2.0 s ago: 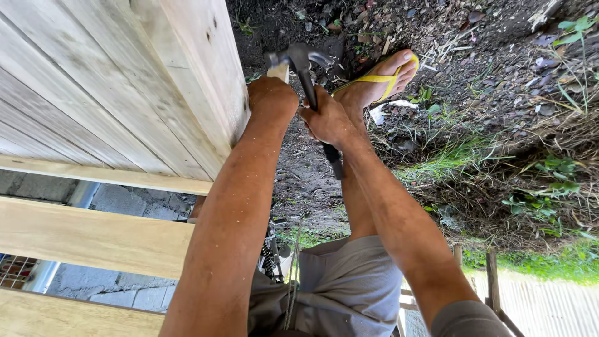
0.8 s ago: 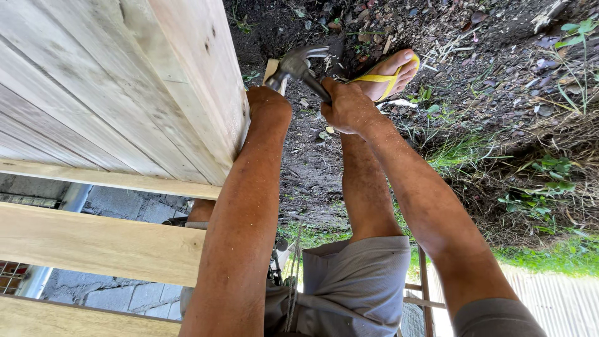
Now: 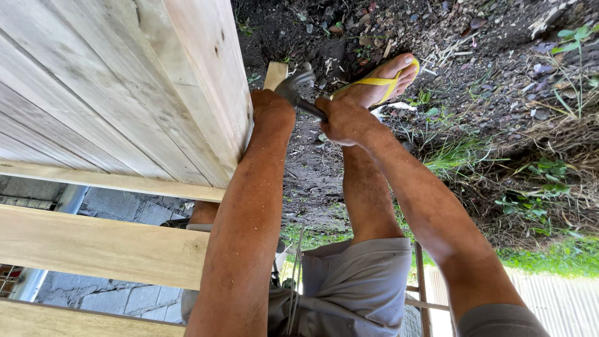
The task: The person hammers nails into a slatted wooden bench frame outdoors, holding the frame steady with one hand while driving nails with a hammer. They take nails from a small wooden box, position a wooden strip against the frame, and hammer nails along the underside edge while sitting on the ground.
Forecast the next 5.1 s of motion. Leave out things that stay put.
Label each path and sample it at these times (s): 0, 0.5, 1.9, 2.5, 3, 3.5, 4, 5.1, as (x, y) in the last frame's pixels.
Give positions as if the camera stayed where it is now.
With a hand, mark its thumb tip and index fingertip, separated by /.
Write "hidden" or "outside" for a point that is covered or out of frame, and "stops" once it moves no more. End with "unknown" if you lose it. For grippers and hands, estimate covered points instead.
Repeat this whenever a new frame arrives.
black claw hammer: (305, 105) (308, 84) (299, 99) (326, 75) (301, 103) (298, 102) (320, 80) (301, 100)
left hand: (277, 110)/(266, 105) (285, 164)/(275, 143) (266, 166)/(261, 144) (268, 166)/(263, 144) (265, 181)/(263, 153) (273, 184)/(267, 153) (281, 192)/(264, 171) (276, 196)/(270, 167)
right hand: (324, 123)/(323, 111) (317, 112)/(324, 101) (327, 123)/(321, 111) (327, 97)/(333, 81) (323, 127)/(319, 106) (325, 127)/(320, 113) (327, 110)/(328, 95) (324, 128)/(314, 110)

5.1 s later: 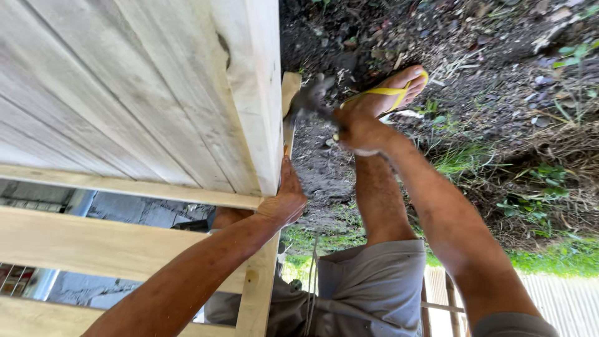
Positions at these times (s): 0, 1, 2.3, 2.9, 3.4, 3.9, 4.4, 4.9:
black claw hammer: (318, 110) (344, 91) (319, 126) (365, 85) (313, 133) (336, 94) (354, 77) (315, 127)
right hand: (339, 137)/(330, 119) (345, 117)/(349, 107) (324, 142)/(331, 134) (354, 99)/(362, 93) (333, 141)/(328, 128) (344, 122)/(345, 115) (350, 105)/(356, 91) (341, 146)/(336, 120)

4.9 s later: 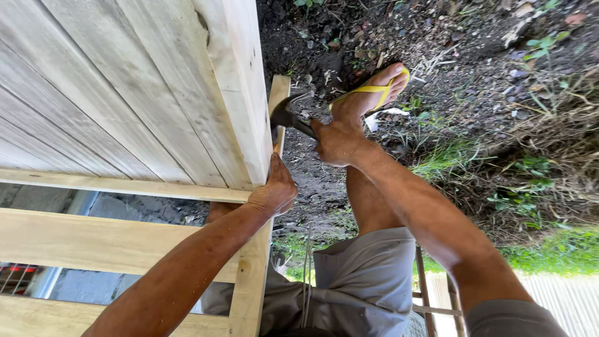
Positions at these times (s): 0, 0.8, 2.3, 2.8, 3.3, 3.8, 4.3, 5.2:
black claw hammer: (301, 126) (336, 133) hidden hidden hidden hidden hidden hidden
left hand: (286, 188)/(279, 165) (305, 169)/(303, 158) unknown
right hand: (326, 143)/(321, 119) (310, 179)/(345, 160) unknown

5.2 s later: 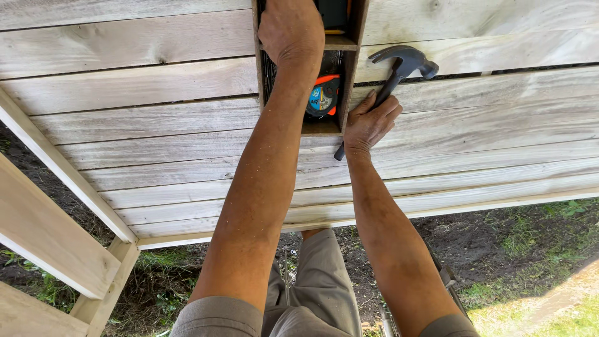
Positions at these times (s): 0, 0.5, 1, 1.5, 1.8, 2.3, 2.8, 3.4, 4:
black claw hammer: (387, 87) (388, 89) (389, 89) (390, 89) (395, 86) (269, 18) (279, 48) (346, 266) outside
orange triangular wooden block: hidden hidden hidden hidden hidden hidden hidden (313, 300) outside
small bunch of nails: hidden (307, 7) (301, 18) (283, 6) hidden hidden hidden hidden outside
left hand: outside/(295, 11) (296, 16)/(295, 22) (279, 19)/(283, 23) outside/(293, 1) outside/(263, 2) unknown
right hand: (373, 91)/(384, 97) (373, 92)/(382, 98) (374, 92)/(385, 97) (375, 93)/(385, 99) (378, 93)/(387, 99) (270, 55)/(282, 48) (268, 60)/(277, 55) (316, 280)/(329, 269) outside

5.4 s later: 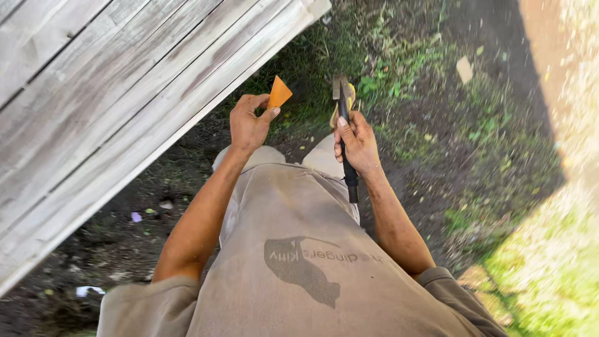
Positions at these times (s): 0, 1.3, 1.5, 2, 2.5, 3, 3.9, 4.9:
black claw hammer: (344, 122) (336, 20) (335, 24) (320, 38) (321, 21) (324, 23) (316, 22) (325, 21)
orange triangular wooden block: (279, 93) (305, 20) (308, 24) (308, 24) (308, 24) (305, 23) (305, 18) (306, 18)
left hand: (277, 112)/(269, 98) (298, 27)/(294, 18) (304, 32)/(281, 26) (312, 46)/(299, 34) (310, 39)/(309, 34) (293, 21)/(291, 18) (295, 16)/(292, 13) (297, 17)/(293, 15)
right hand: (340, 119)/(338, 124) (337, 31)/(331, 27) (332, 41)/(329, 32) (317, 51)/(317, 48) (311, 30)/(315, 34) (326, 25)/(327, 26) (322, 26)/(325, 23) (331, 32)/(332, 28)

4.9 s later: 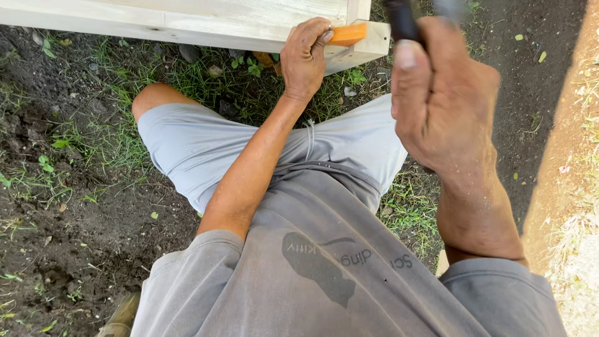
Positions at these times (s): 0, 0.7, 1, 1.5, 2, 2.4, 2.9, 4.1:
black claw hammer: (404, 23) (362, 44) (396, 47) outside outside outside (280, 39) (269, 50)
orange triangular wooden block: (347, 35) (346, 38) (346, 37) (292, 21) (171, 81) (261, 114) (309, 73) (330, 34)
left hand: (331, 33)/(328, 26) (333, 36)/(333, 26) (327, 46)/(328, 20) (285, 59)/(279, 39) (225, 124)/(210, 108) (288, 135)/(274, 131) (322, 82)/(311, 77) (343, 34)/(329, 33)
right hand: (401, 60)/(401, 60) (366, 51)/(378, 59) (396, 51)/(389, 69) (372, 28)/(368, 12) outside outside (300, 37)/(277, 34) (284, 47)/(269, 36)

